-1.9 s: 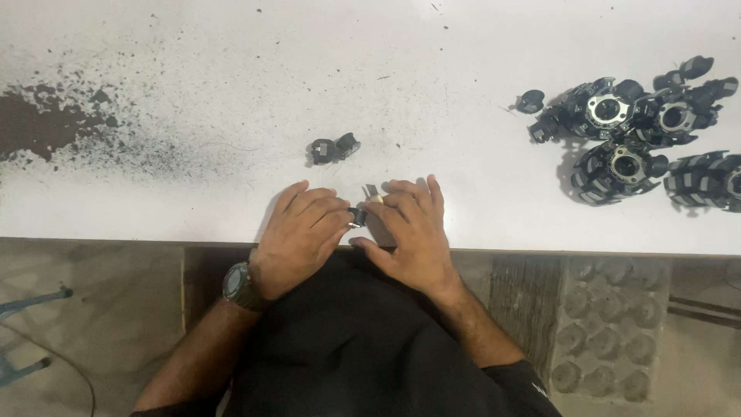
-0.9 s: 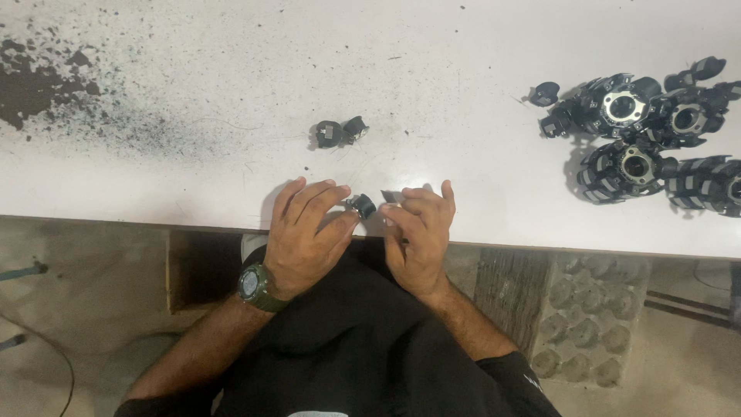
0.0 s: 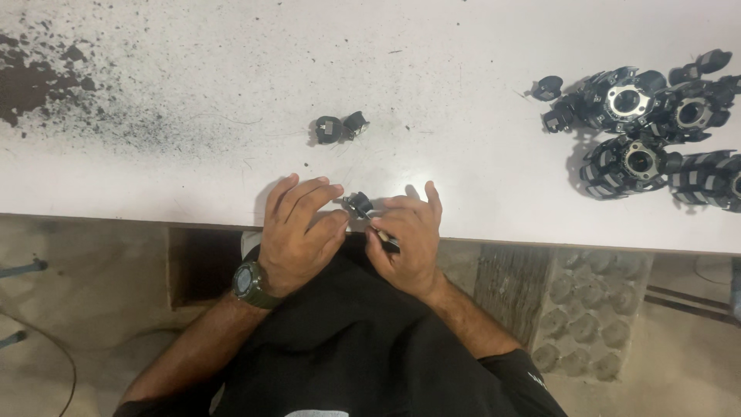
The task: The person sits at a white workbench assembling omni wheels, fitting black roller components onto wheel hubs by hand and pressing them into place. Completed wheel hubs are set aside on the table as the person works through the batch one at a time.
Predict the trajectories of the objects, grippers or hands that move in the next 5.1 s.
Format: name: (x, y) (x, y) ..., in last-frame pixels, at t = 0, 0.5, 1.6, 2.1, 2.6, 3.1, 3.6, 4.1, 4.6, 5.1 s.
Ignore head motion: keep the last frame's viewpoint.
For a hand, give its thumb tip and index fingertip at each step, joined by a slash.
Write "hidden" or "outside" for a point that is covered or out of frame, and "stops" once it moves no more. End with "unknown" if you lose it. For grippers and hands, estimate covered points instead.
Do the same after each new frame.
small blade with taped grip: (381, 234) (380, 235) (375, 243) (377, 212) (379, 182) (380, 188) (373, 193) (374, 192) (367, 193) (509, 170)
small black roller: (359, 204) (359, 203) (358, 204) (357, 203) (355, 199) (355, 205) (353, 212) (350, 210) (346, 212) (329, 205)
left hand: (342, 221)/(340, 220) (344, 223)/(345, 219) (346, 215)/(347, 212) (340, 216)/(342, 209) (334, 209)/(346, 181) (337, 220)/(338, 208) (342, 209)/(343, 198) (325, 222)/(328, 212) (325, 216)/(323, 206) (310, 220)/(308, 213)
right hand: (372, 229)/(377, 223) (370, 229)/(373, 222) (367, 234)/(371, 233) (366, 226)/(363, 222) (362, 219)/(370, 192) (362, 222)/(370, 200) (358, 231)/(362, 204) (354, 229)/(365, 207) (352, 231)/(360, 205) (489, 185)/(491, 172)

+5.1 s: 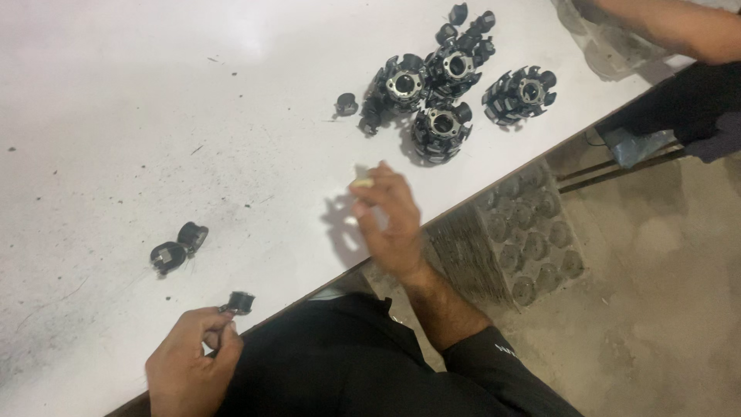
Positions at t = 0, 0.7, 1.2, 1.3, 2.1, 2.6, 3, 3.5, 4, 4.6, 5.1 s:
small blade with taped grip: (364, 182) (538, 68) (576, 37) (548, 64) (259, 263) (263, 262) (291, 295) (298, 303) (300, 289) (281, 243) (284, 254)
small black roller: (240, 302) (231, 304) (235, 304) (243, 301) (251, 294) (255, 290) (261, 289) (264, 290) (267, 273) (277, 201) (277, 201)
small black roller: (192, 236) (192, 236) (192, 236) (192, 236) (192, 236) (192, 236) (192, 236) (192, 236) (192, 236) (262, 277) (262, 282)
stack of black wheel hubs: (520, 95) (513, 95) (569, 36) (574, 31) hidden hidden hidden hidden hidden hidden hidden
left hand: (230, 328)/(224, 324) (227, 318)/(223, 309) (227, 325)/(225, 312) (236, 326)/(230, 315) (240, 301)/(231, 283) (242, 302)/(239, 302) (257, 302)/(247, 301) (259, 303)/(251, 302) (258, 285)/(250, 288) (264, 298)/(261, 275) (261, 303)/(256, 292)
right hand: (356, 204)/(351, 192) (487, 98)/(530, 55) (595, 34)/(596, 13) (567, 78)/(565, 51) (268, 308)/(257, 275) (274, 301)/(262, 275) (289, 300)/(289, 288) (290, 305)/(285, 298) (292, 287)/(286, 282) (289, 290)/(277, 257) (284, 296)/(283, 269)

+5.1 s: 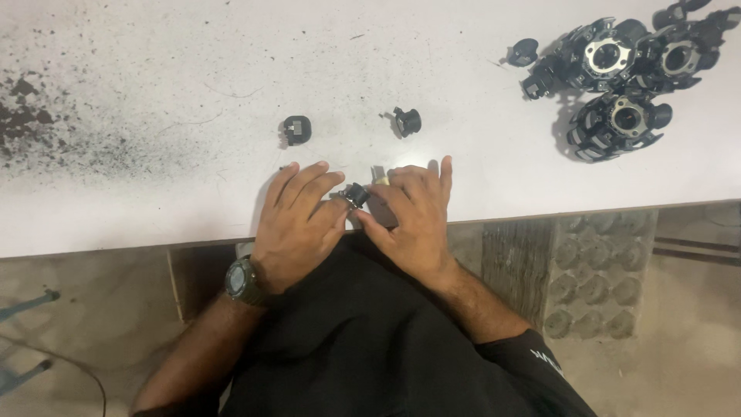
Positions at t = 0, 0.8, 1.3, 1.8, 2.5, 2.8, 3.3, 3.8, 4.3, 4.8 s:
small blade with taped grip: (381, 178) (377, 226) (375, 228) (376, 228) (377, 226) (379, 235) (373, 228) (379, 173) (375, 179) (375, 178)
left hand: (343, 213)/(345, 201) (344, 213)/(341, 212) (339, 211)/(337, 204) (345, 219)/(343, 214) (343, 210)/(340, 202) (343, 210)/(344, 203) (341, 206)/(340, 200) (336, 203)/(334, 193) (332, 210)/(333, 207) (330, 211)/(329, 206)
right hand: (362, 217)/(374, 192) (367, 219)/(370, 211) (365, 221)/(368, 215) (366, 221)/(369, 215) (368, 218)/(371, 214) (372, 224)/(370, 221) (364, 213)/(363, 209) (359, 207)/(366, 179) (354, 214)/(362, 190) (360, 216)/(362, 194)

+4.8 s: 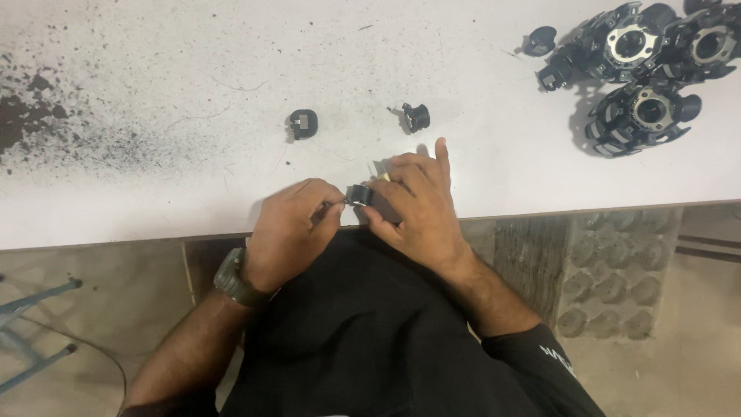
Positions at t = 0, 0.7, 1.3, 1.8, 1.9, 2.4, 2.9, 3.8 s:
small blade with taped grip: (383, 173) (389, 227) (448, 170) (396, 169) (382, 171) (388, 175) (384, 226) (385, 232)
small black roller: (359, 195) (365, 195) (426, 144) stops
small black roller: (303, 123) (303, 123) (303, 123) (353, 185) (357, 194) stops
left hand: (337, 205)/(336, 200) (356, 208)/(347, 205) (301, 126)/(269, 115) (347, 202)/(350, 178) (347, 206)/(351, 187) (346, 216)/(345, 201) (348, 211)/(349, 201) (348, 210)/(346, 204)
right hand: (368, 211)/(370, 188) (378, 218)/(380, 210) (447, 180)/(450, 170) (378, 210)/(383, 179) (367, 215)/(369, 180) (368, 209)/(375, 185) (374, 219)/(375, 211) (376, 223)/(378, 220)

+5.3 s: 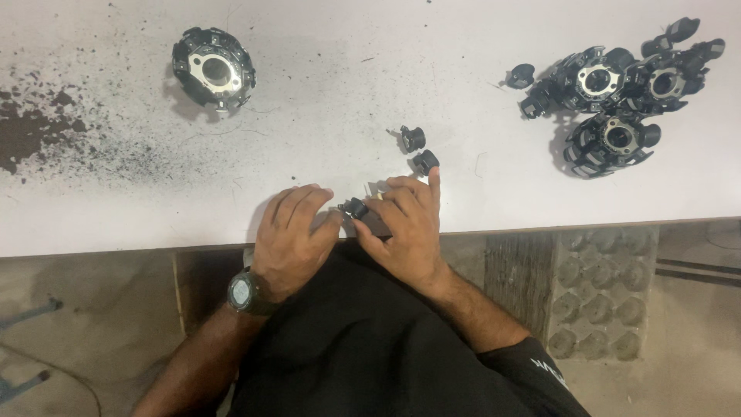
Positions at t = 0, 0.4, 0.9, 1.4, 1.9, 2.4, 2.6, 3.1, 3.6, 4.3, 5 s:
small blade with taped grip: (380, 192) (371, 196) (380, 239) (383, 247) (417, 209) (495, 118) (491, 102) (499, 8) (342, 222) (409, 186) (390, 212)
small black roller: (412, 139) (412, 139) (412, 139) (412, 139) (412, 139) (488, 88) hidden hidden hidden hidden hidden
small black roller: (355, 208) (353, 217) (360, 219) (367, 217) (406, 195) hidden hidden hidden hidden hidden hidden
small black roller: (520, 76) (520, 76) (520, 76) (520, 76) (520, 76) (520, 76) (511, 70) outside outside outside hidden
stack of black wheel hubs: (587, 81) (587, 81) (587, 81) (587, 81) (587, 81) (587, 81) (588, 72) (593, 41) stops
short stack of black wheel hubs: (214, 72) (214, 72) (214, 72) (214, 72) (214, 72) (214, 72) (214, 72) (214, 72) (229, 70) (268, 148) (229, 139)
left hand: (334, 221)/(335, 213) (339, 219)/(338, 212) (347, 228)/(338, 224) (354, 230)/(344, 226) (356, 214)/(351, 214) (157, 245)/(144, 247) (151, 244)/(137, 247) (51, 246)/outside (268, 100)/(198, 17) (289, 181)/(279, 73) (358, 210)/(358, 187)
right hand: (357, 224)/(366, 202) (357, 233)/(360, 208) (372, 240)/(378, 229) (375, 241)/(375, 232) (416, 208)/(419, 202) (493, 123)/(497, 119) (487, 108)/(493, 101) outside (346, 226)/(339, 220) (409, 198)/(416, 189) (389, 219)/(400, 204)

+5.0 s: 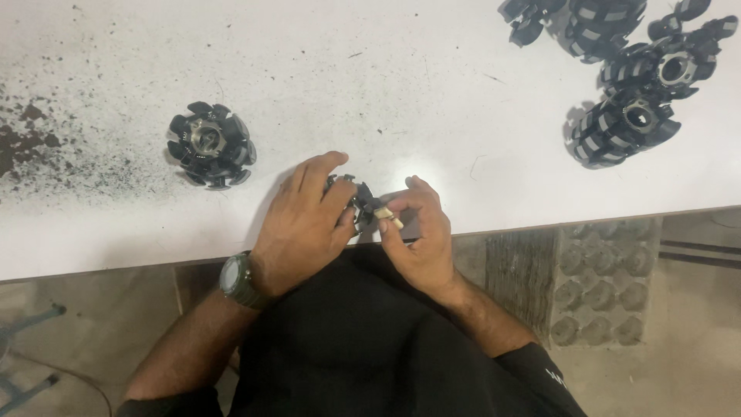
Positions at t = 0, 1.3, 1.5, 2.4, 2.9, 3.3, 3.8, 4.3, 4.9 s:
small blade with taped grip: (386, 214) (379, 220) (380, 222) (386, 216) (384, 212) (380, 228) (378, 229) (456, 146) (386, 219)
black wheel hub with metal centre: (350, 205) (345, 210) (348, 212) (348, 210) (349, 214) (351, 217) (353, 217) (426, 131) (451, 103)
black wheel hub with metal centre: (207, 138) (207, 138) (207, 138) (207, 138) (207, 138) (207, 138) (207, 138) (219, 137) (341, 210)
left hand: (351, 214)/(351, 190) (352, 210)/(346, 204) (350, 211)/(344, 207) (343, 201)/(345, 180) (344, 212)/(345, 194) (340, 209)/(338, 199) (335, 218)/(334, 206) (248, 177)/(223, 68) (362, 235)/(345, 186)
right hand: (385, 221)/(395, 206) (372, 219)/(374, 210) (373, 222)/(376, 212) (379, 210)/(382, 205) (374, 209)/(377, 201) (368, 221)/(371, 215) (364, 220)/(367, 214) (455, 156)/(466, 148) (383, 221)/(390, 208)

